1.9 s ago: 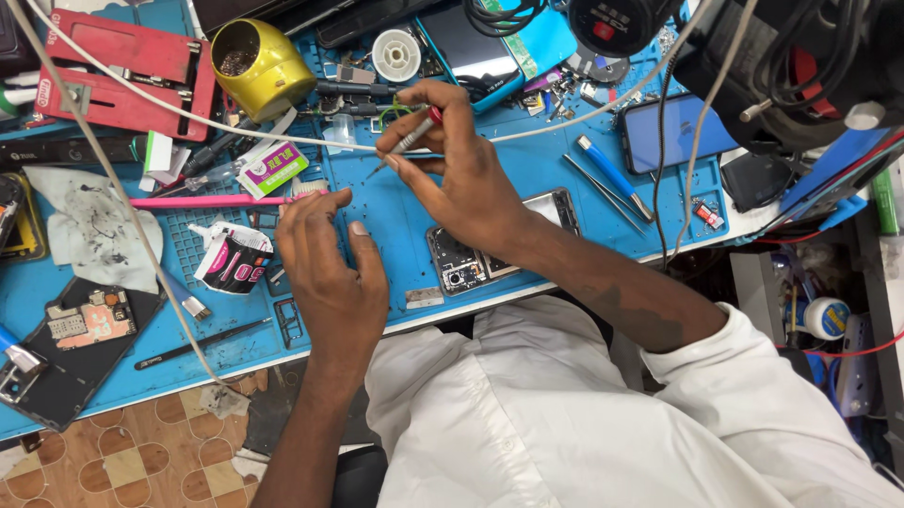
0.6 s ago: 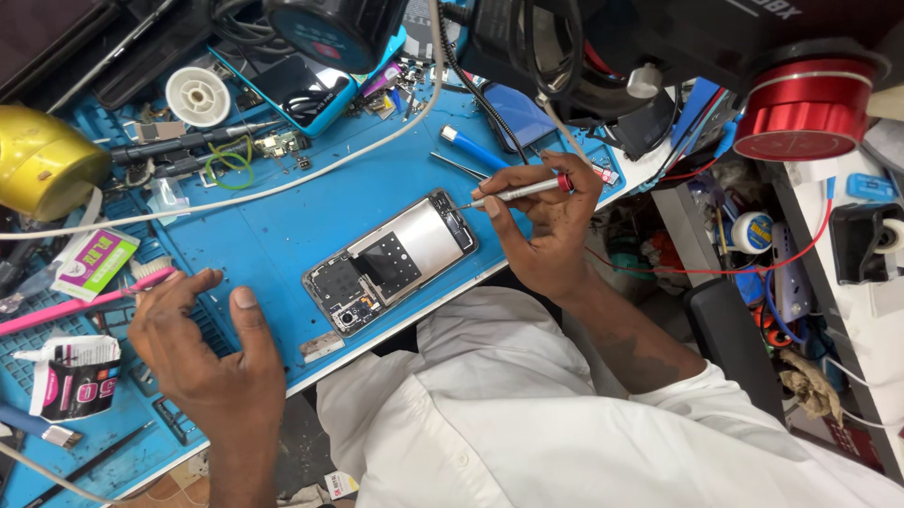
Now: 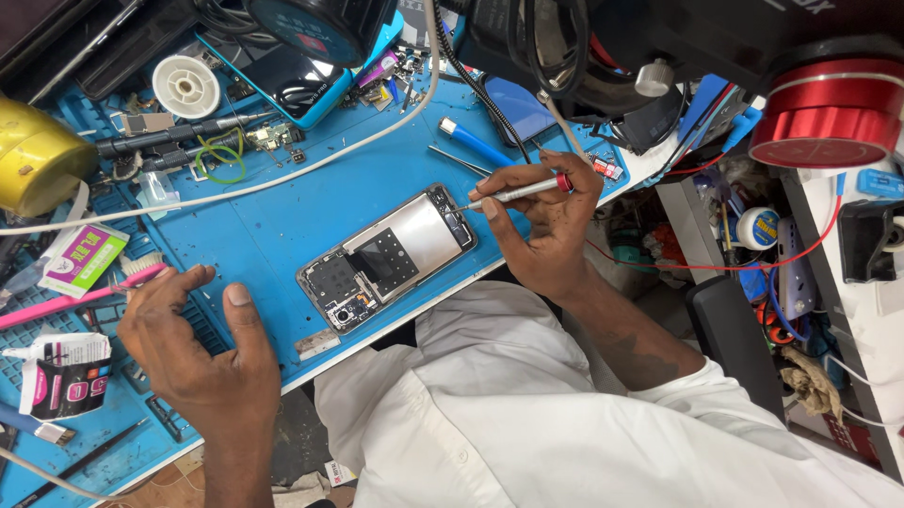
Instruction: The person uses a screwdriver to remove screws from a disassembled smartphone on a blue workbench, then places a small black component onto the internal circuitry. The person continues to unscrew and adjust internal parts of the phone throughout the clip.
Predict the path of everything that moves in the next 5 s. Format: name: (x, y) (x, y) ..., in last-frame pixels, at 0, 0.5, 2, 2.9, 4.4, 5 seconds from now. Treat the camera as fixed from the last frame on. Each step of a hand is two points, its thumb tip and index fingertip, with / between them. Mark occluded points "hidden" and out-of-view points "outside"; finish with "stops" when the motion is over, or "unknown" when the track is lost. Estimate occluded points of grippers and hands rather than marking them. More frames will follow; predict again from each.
silver precision screwdriver with red cap: (521, 192) (517, 193) (508, 194) (506, 197) (463, 188) (471, 183)
left hand: (233, 295)/(205, 284) (263, 288)/(235, 271) (435, 254)/(427, 230) (446, 261)/(438, 227) (215, 285)/(192, 283) (204, 276)/(189, 271)
right hand: (489, 204)/(542, 152) (487, 208)/(537, 155) (480, 208)/(529, 159) (479, 210)/(527, 161) (444, 204)/(463, 165) (447, 195)/(473, 159)

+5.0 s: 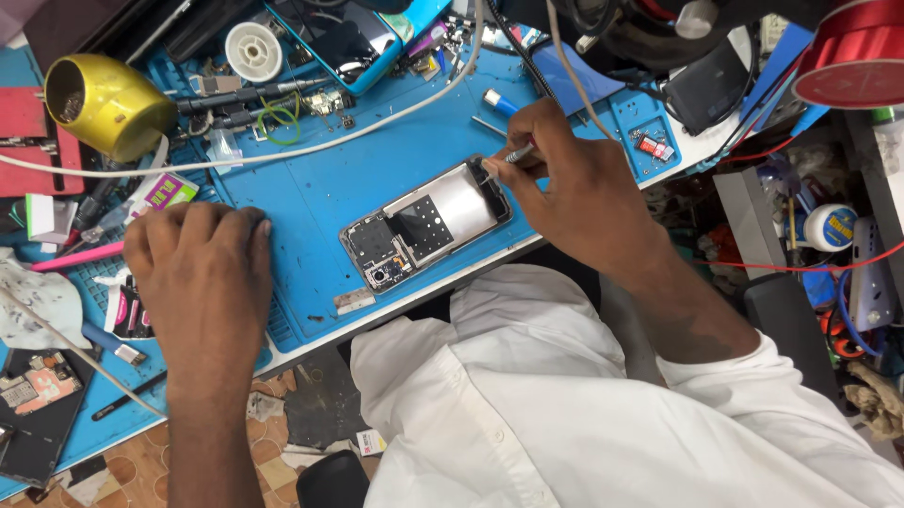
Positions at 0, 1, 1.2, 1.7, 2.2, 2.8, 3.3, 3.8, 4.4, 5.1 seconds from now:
silver precision screwdriver with red cap: (514, 157) (544, 154) (565, 163) (574, 183) (577, 192) (577, 197) stops
left hand: (261, 229)/(248, 223) (395, 229)/(384, 217) (467, 222)/(460, 208) (472, 217)/(472, 192) (489, 196)/(474, 181) (478, 225)/(478, 195) (497, 254)/(492, 214) (501, 264)/(489, 216) (500, 264)/(489, 227) (502, 261)/(493, 224)
right hand: (490, 168)/(518, 132) (520, 171)/(549, 116) (540, 174)/(585, 123) (548, 194)/(597, 149) (552, 200)/(599, 156) (548, 207)/(595, 162) (548, 209)/(598, 166) stops

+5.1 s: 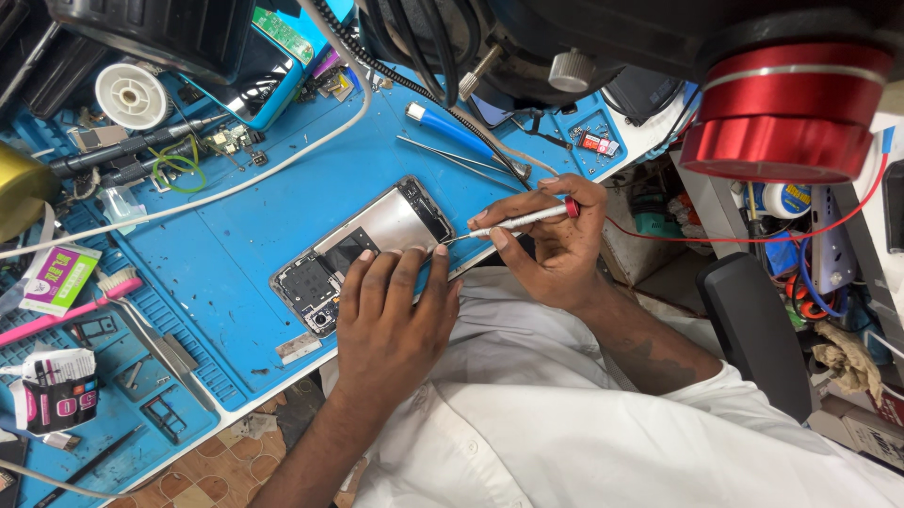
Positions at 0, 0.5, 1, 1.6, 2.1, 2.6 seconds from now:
silver precision screwdriver with red cap: (523, 220) (526, 219) (529, 219) (523, 225) (472, 236) (473, 248)
left hand: (456, 287)/(440, 250) (456, 286)/(441, 249) (456, 292)/(441, 253) (456, 294)/(440, 255) (406, 284)/(386, 255) (193, 358)/(174, 345)
right hand: (497, 230)/(543, 185) (500, 229)/(545, 180) (503, 228)/(552, 181) (498, 232)/(546, 189) (470, 262)/(482, 231) (465, 267)/(475, 221)

